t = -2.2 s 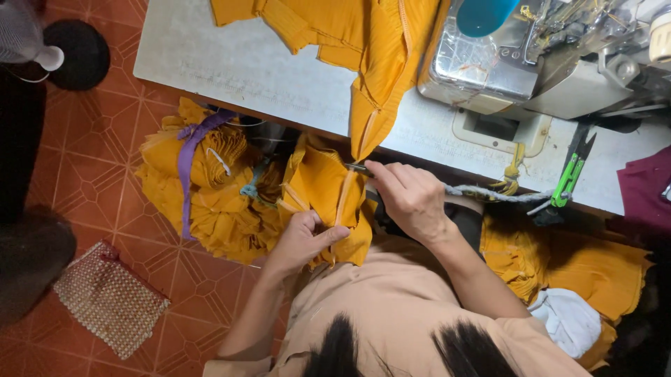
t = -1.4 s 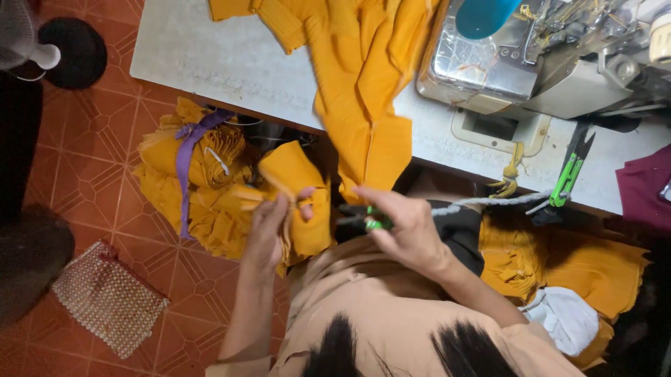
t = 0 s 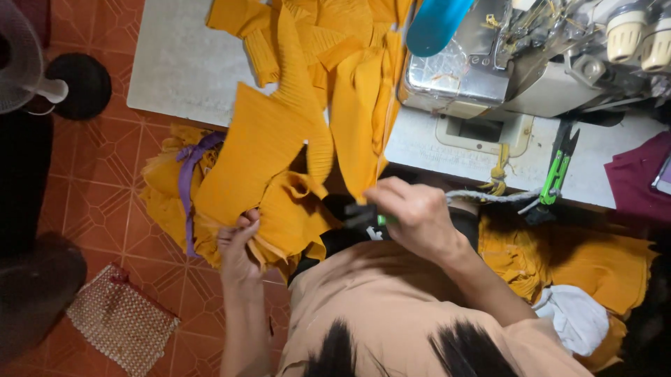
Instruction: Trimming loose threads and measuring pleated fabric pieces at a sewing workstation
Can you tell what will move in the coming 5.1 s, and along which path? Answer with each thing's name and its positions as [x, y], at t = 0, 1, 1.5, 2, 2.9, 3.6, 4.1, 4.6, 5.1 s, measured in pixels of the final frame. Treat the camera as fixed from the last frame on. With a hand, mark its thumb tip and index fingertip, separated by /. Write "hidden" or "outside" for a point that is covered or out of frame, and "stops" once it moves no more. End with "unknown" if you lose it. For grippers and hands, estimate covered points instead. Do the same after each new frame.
green-handled thread snips: [369, 217] [397, 177] [389, 156] [370, 143] [337, 211] [321, 159] [330, 135] [344, 254] [391, 231]
bunch of yellow pleated fabric pieces: [275, 209] [337, 201] [316, 204] [175, 243] [289, 198] [297, 197] [279, 209] [277, 207] [267, 218]
left hand: [260, 222]/[253, 221] [368, 236]/[365, 235] [334, 237]/[327, 224] [146, 297]/[169, 279] [329, 210]/[317, 185] [333, 216]/[329, 204] [270, 226]/[265, 219] [298, 214]/[310, 212] [271, 214]/[278, 215]
right hand: [377, 199]/[364, 195] [402, 181]/[397, 166] [370, 168]/[386, 128] [370, 145]/[373, 134] [333, 212]/[311, 182] [329, 161]/[325, 149] [325, 140]/[339, 133] [339, 249]/[332, 242] [375, 236]/[365, 225]

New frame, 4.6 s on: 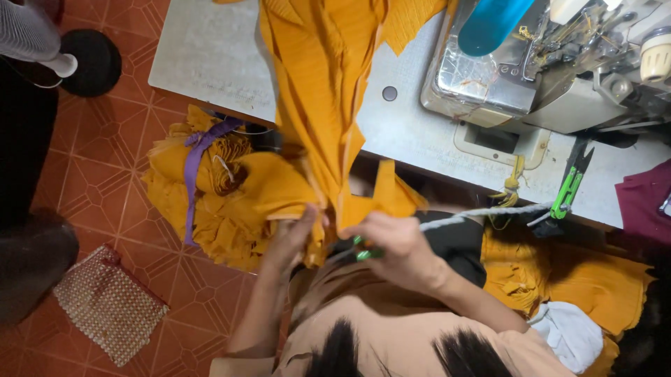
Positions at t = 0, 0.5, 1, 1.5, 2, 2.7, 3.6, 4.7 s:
green-handled thread snips: [359, 249] [410, 228] [337, 287] [369, 164] [355, 123] [387, 250] [365, 255] [424, 169]
bunch of yellow pleated fabric pieces: [291, 199] [281, 210] [314, 212] [319, 211] [303, 210] [276, 209] [313, 210] [236, 219]
left hand: [312, 208]/[323, 207] [285, 205]/[292, 207] [337, 222]/[336, 211] [339, 223]/[335, 204] [311, 215]/[296, 196] [266, 206]/[270, 215] [338, 227]/[334, 217] [174, 220]/[183, 228]
right hand: [354, 244]/[347, 236] [393, 233]/[384, 221] [334, 278]/[332, 268] [373, 170]/[370, 156] [341, 133]/[363, 119] [381, 257]/[369, 231] [360, 264]/[354, 198] [400, 171]/[402, 154]

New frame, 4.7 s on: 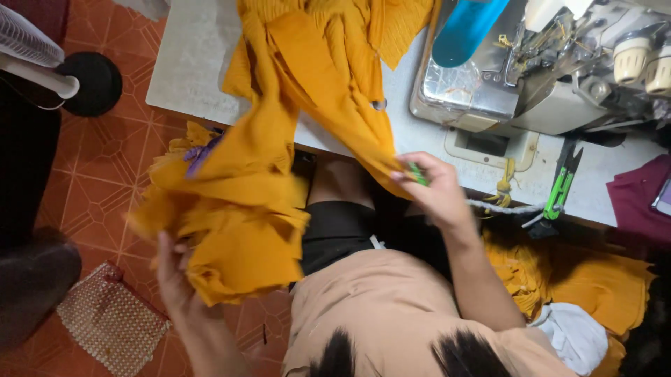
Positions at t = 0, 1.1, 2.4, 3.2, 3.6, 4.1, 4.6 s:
green-handled thread snips: [415, 173] [399, 199] [386, 230] [362, 149] [353, 106] [415, 204] [396, 228]
bunch of yellow pleated fabric pieces: [233, 228] [318, 214] [287, 206] [335, 201] [327, 201] [281, 208] [328, 203]
left hand: [173, 230]/[182, 238] [329, 234]/[325, 215] [302, 225]/[310, 220] [369, 220]/[362, 210] [334, 233]/[326, 211] [298, 223]/[295, 216] [347, 224]/[341, 214]
right hand: [393, 176]/[393, 159] [381, 219]/[382, 175] [373, 234]/[368, 190] [371, 152]/[365, 143] [346, 119]/[369, 108] [399, 204]/[395, 192] [374, 243]/[375, 207]

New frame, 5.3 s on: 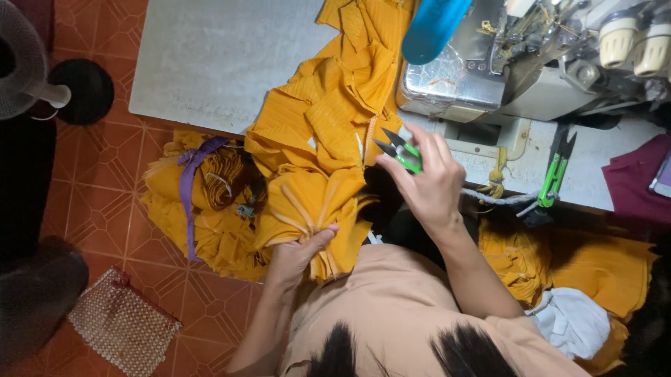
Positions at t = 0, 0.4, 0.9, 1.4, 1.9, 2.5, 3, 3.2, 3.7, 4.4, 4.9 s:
green-handled thread snips: [403, 153] [402, 185] [366, 242] [389, 166] [369, 125] [363, 207] [577, 162] [589, 153] [592, 169] stops
bunch of yellow pleated fabric pieces: [312, 209] [270, 209] [330, 195] [327, 200] [324, 200] [317, 198] [267, 197] [244, 207] [300, 214] [256, 225] [217, 224]
left hand: [337, 234]/[328, 215] [253, 224]/[262, 225] [355, 205]/[347, 213] [347, 212]/[342, 211] [334, 220]/[328, 205] [311, 213]/[318, 223] [281, 294]/[268, 254] [241, 262]/[225, 231] [273, 222]/[268, 217] [224, 259]/[234, 239] [157, 236]/[160, 217]
right hand: [377, 153]/[401, 129] [383, 190]/[384, 172] [356, 240]/[350, 203] [391, 170]/[386, 156] [364, 130]/[376, 125] [351, 216]/[342, 202] [553, 171]/[584, 145] [587, 161]/[611, 145] [321, 250]/[293, 240] [264, 253]/[237, 243] [317, 193]/[314, 190]

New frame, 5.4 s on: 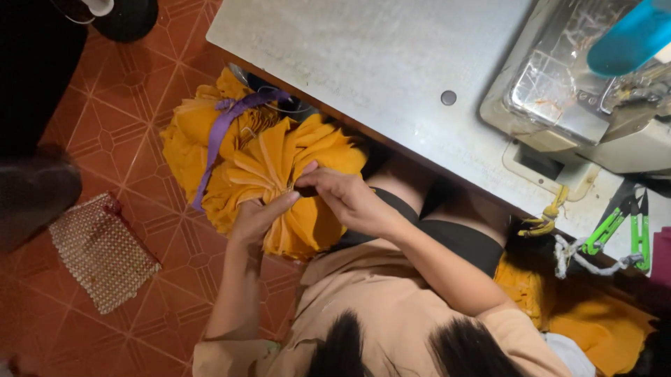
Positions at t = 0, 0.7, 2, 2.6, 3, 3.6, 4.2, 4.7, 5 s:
bunch of yellow pleated fabric pieces: [285, 183] [270, 179] [269, 196] [190, 170] [274, 176] [360, 204] [359, 214] [366, 217] [374, 213]
left hand: [311, 184]/[306, 183] [268, 172]/[263, 156] [262, 246]/[274, 232] [267, 211]/[267, 196] [301, 205]/[308, 204] [348, 246]/[351, 225] [333, 223]/[329, 208] [350, 224]/[356, 217] [354, 209]/[360, 199]
right hand: [320, 193]/[294, 186] [357, 181]/[354, 167] [339, 183]/[333, 185] [368, 180]/[364, 180] [312, 188]/[297, 191] [334, 219]/[338, 222] [394, 242]/[397, 235] [385, 204]/[359, 198] [393, 220]/[387, 205]

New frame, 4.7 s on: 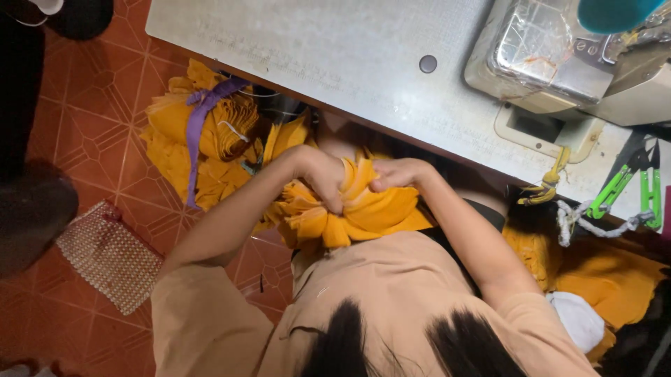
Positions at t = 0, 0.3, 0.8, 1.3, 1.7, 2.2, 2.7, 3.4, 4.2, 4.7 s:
green-handled thread snips: [650, 186] [650, 186] [650, 186] [650, 186] [650, 186] outside outside [627, 143] outside outside
bunch of yellow pleated fabric pieces: [351, 204] [361, 196] [362, 175] [349, 162] [400, 175] stops
single yellow fabric piece: hidden hidden hidden hidden hidden hidden [551, 147] [576, 143] outside [547, 87]
blue gooseneck lamp: [615, 13] [615, 13] [615, 13] [615, 13] [615, 13] [615, 13] [615, 13] [615, 13] outside outside
left hand: [334, 213]/[342, 202] [339, 195]/[345, 182] [353, 177]/[360, 143] [262, 201]/[264, 196] [363, 179]/[358, 166] [372, 173]/[364, 171] [535, 214]/[592, 165] [590, 154]/[656, 95] unknown
right hand: [367, 191]/[341, 184] [382, 202]/[374, 186] [386, 159]/[395, 144] [409, 159]/[418, 161] [446, 192]/[447, 180] outside outside [623, 146]/[652, 133] outside outside

